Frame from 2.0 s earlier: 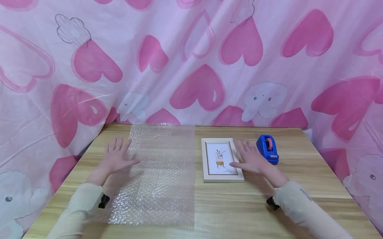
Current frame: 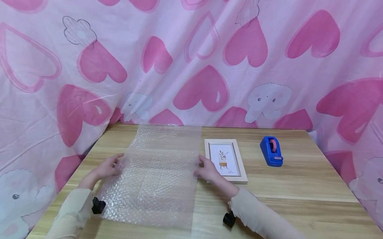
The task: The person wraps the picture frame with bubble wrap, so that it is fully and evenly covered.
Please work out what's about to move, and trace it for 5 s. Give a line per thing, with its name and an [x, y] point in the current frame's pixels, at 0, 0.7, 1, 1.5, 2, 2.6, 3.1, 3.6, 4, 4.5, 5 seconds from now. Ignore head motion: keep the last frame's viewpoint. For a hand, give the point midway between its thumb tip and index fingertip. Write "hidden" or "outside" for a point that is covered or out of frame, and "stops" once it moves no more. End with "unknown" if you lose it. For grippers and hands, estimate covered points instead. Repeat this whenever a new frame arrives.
left hand: [121, 164] [118, 167] [114, 175] [117, 161] [100, 177] [97, 170] [106, 164] [109, 158] [151, 149] [201, 163] [217, 173]
right hand: [197, 165] [196, 158] [197, 158] [201, 166] [205, 156] [203, 163] [207, 155] [210, 154] [222, 149] [237, 145] [235, 150]

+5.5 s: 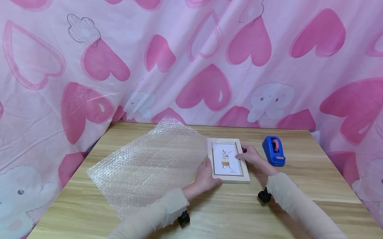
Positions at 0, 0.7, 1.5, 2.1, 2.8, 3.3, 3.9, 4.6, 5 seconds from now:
light wooden picture frame: [227, 159] [231, 162] [234, 162] [238, 162] [233, 151] [210, 148] [190, 149] [160, 154] [155, 158]
left hand: [216, 170] [222, 172] [226, 174] [228, 173] [221, 161] [195, 157] [173, 157] [141, 159] [137, 164]
right hand: [237, 153] [241, 155] [247, 152] [253, 151] [250, 141] [229, 144] [209, 154] [176, 158] [170, 162]

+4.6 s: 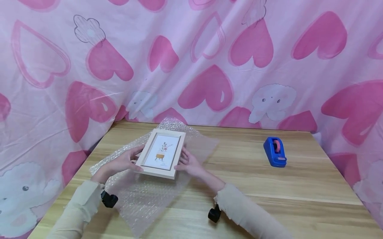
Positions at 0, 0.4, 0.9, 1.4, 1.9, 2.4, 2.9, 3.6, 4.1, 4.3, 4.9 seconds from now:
light wooden picture frame: [162, 153] [157, 157] [156, 159] [157, 160] [157, 160] [158, 159] stops
left hand: [144, 158] [139, 162] [140, 165] [139, 166] [138, 168] [140, 168] stops
right hand: [178, 158] [172, 162] [171, 165] [171, 167] [171, 169] [173, 168] [175, 167] [162, 190] [163, 207] [162, 203] [163, 187]

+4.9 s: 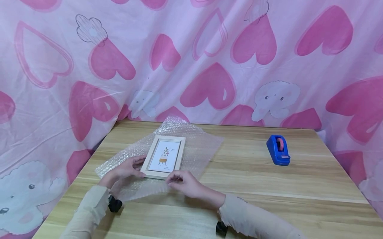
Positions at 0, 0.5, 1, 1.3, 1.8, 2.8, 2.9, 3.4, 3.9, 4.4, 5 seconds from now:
clear bubble wrap sheet: [160, 164] [162, 159] [163, 158] [164, 158] [164, 158] [164, 158] [164, 158] [165, 158] [168, 161] [171, 162] [171, 161]
light wooden picture frame: [165, 157] [165, 157] [165, 157] [165, 157] [165, 157] [164, 157] [164, 157] [165, 157] [169, 160] [172, 162] [172, 162]
left hand: [146, 166] [142, 162] [142, 151] [146, 156] [149, 159] [151, 160] [151, 160] [152, 160] [156, 165] [158, 167] [158, 167]
right hand: [167, 186] [172, 166] [176, 160] [178, 160] [180, 161] [177, 163] [177, 163] [178, 163] [184, 166] [187, 166] [196, 135]

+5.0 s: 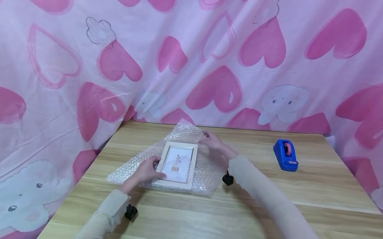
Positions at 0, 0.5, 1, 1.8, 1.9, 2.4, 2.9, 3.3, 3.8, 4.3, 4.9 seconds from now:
right hand: [201, 137] [205, 134] [207, 135] [204, 132] [204, 132] [204, 142] [203, 150] [201, 153] [196, 152] [191, 152] [184, 155]

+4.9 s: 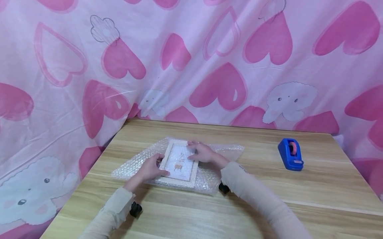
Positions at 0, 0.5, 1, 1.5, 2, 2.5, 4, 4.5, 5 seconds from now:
left hand: [167, 166] [167, 166] [169, 164] [173, 165] [171, 165] [142, 157] [126, 164] [126, 165] [135, 162]
right hand: [187, 153] [188, 162] [189, 163] stops

